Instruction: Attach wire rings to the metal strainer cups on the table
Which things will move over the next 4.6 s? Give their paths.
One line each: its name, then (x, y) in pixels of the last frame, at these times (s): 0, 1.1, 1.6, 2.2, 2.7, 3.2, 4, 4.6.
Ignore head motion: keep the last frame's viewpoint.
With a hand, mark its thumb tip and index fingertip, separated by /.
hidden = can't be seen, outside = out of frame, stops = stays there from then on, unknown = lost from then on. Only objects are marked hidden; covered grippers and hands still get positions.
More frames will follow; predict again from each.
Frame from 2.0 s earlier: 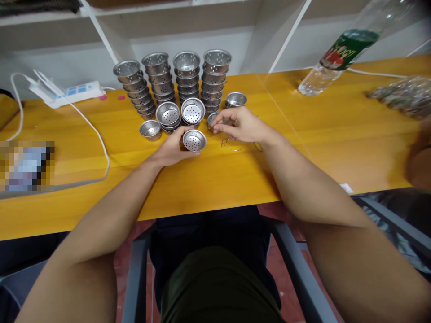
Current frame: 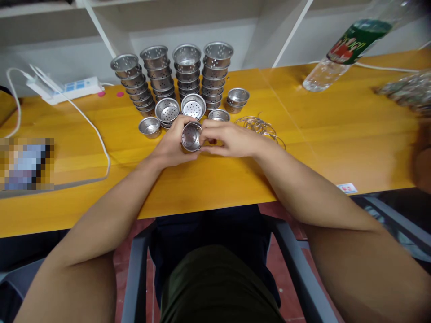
perforated steel strainer cup: (191, 137) (192, 133) (187, 131) (143, 105) (146, 120) stops
left hand: (204, 156)/(196, 124) (205, 151)/(196, 117) (202, 148)/(184, 112) (159, 125)/(128, 89) (163, 124)/(144, 109) (154, 128)/(145, 110) (158, 133)/(145, 108) (191, 133)/(185, 130)
right hand: (203, 150)/(205, 150) (200, 145)/(203, 144) (202, 141)/(195, 128) (211, 126)/(204, 100) (225, 97)/(224, 89) (241, 87)/(236, 93) (230, 93)/(229, 97) (216, 130)/(224, 125)

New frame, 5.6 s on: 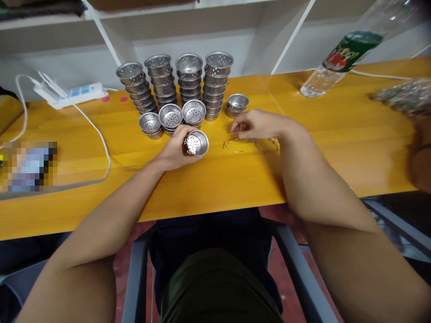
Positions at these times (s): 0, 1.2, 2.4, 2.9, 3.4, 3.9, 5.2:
perforated steel strainer cup: (196, 144) (192, 143) (192, 136) (192, 135) (193, 134) (197, 137) (192, 142)
thin wire ring: hidden (220, 125) (216, 132) (218, 129) (216, 127) (204, 131) (200, 140)
left hand: (198, 158)/(198, 135) (205, 160)/(196, 135) (200, 152)/(191, 129) (200, 152)/(190, 127) (202, 151)/(191, 128) (204, 156)/(193, 128) (207, 150)/(200, 137)
right hand: (235, 139)/(233, 134) (217, 130)/(222, 126) (207, 131)/(210, 131) (210, 124)/(211, 125) (209, 125)/(207, 126) (198, 130)/(204, 131) (199, 151)/(202, 144)

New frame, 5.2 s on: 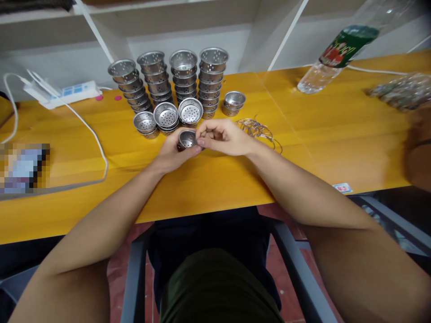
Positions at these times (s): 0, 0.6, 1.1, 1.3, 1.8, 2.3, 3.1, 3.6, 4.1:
perforated steel strainer cup: (188, 141) (190, 143) (189, 143) (190, 142) (186, 137) (134, 105) (140, 115) stops
perforated steel strainer cup: (234, 100) (234, 100) (234, 100) (234, 100) (234, 100) (234, 100) (234, 100) (234, 100) (240, 87)
perforated steel strainer cup: (232, 111) (232, 111) (232, 111) (232, 111) (232, 111) (232, 111) (232, 111) (232, 111) (233, 100)
left hand: (203, 149)/(196, 136) (204, 157)/(194, 137) (204, 157)/(195, 137) (203, 157)/(195, 136) (201, 150)/(191, 127) (158, 125)/(129, 92) (150, 126)/(135, 113) (158, 126)/(135, 110) (137, 110)/(128, 89)
right hand: (194, 151)/(198, 143) (193, 151)/(200, 141) (193, 153)/(200, 143) (194, 151)/(200, 142) (196, 139)/(193, 129) (200, 133)/(193, 108) (226, 96)/(224, 100) (240, 97)/(239, 91) (232, 92)/(236, 95)

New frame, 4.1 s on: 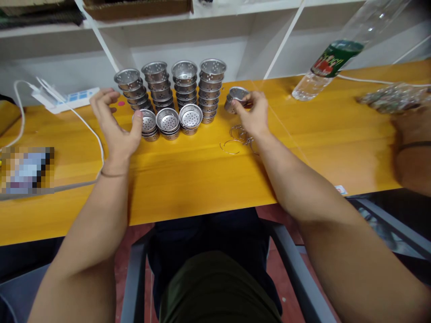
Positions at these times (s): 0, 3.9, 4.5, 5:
perforated steel strainer cup: (238, 96) (195, 145) (194, 141) (187, 142)
thin wire ring: hidden (224, 119) (204, 131) (207, 136)
left hand: (142, 115)/(133, 95) (204, 163)/(195, 136) (201, 159)/(192, 134) (203, 158)/(189, 131)
right hand: (231, 99)/(234, 101) (224, 122)/(227, 119) (200, 135)/(196, 133) (198, 135)/(195, 134)

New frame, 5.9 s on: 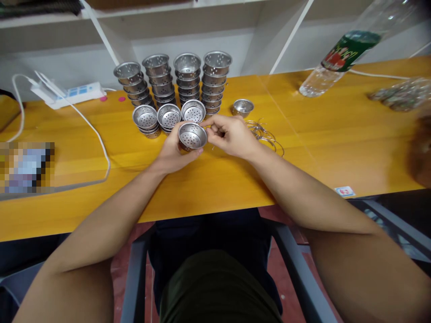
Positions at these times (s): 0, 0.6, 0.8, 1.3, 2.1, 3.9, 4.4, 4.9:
perforated steel strainer cup: (193, 136) (193, 140) (193, 139) (195, 141) (194, 145) (109, 100) (117, 112) (128, 127)
thin wire ring: (207, 132) (203, 132) (203, 132) (199, 137) (199, 146) hidden hidden hidden
left hand: (205, 153)/(193, 125) (207, 155)/(193, 129) (208, 155)/(193, 129) (212, 161)/(195, 128) (208, 162)/(197, 142) (137, 105)/(93, 90) unknown
right hand: (203, 135)/(199, 133) (199, 137)/(197, 134) (198, 136)/(196, 132) (199, 139)/(195, 139) (200, 152)/(206, 148) (235, 97)/(234, 95) (247, 107)/(244, 103) (247, 107)/(246, 105)

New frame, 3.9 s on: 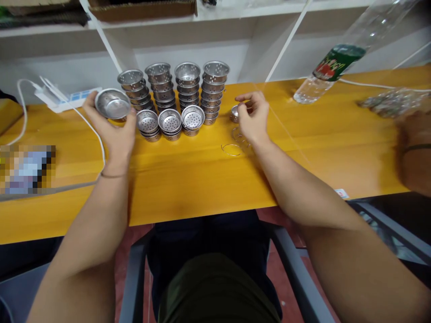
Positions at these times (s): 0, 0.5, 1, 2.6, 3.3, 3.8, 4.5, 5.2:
perforated steel strainer cup: (113, 105) (121, 117) (131, 131) stops
perforated steel strainer cup: (236, 113) (238, 114) (240, 113) (193, 136) (198, 140) (198, 141) (194, 143) (194, 143)
thin wire ring: hidden hidden hidden hidden (205, 131) (205, 133) (198, 139) (199, 144)
right hand: (234, 103)/(232, 102) (245, 113)/(242, 109) (245, 113)/(244, 111) unknown

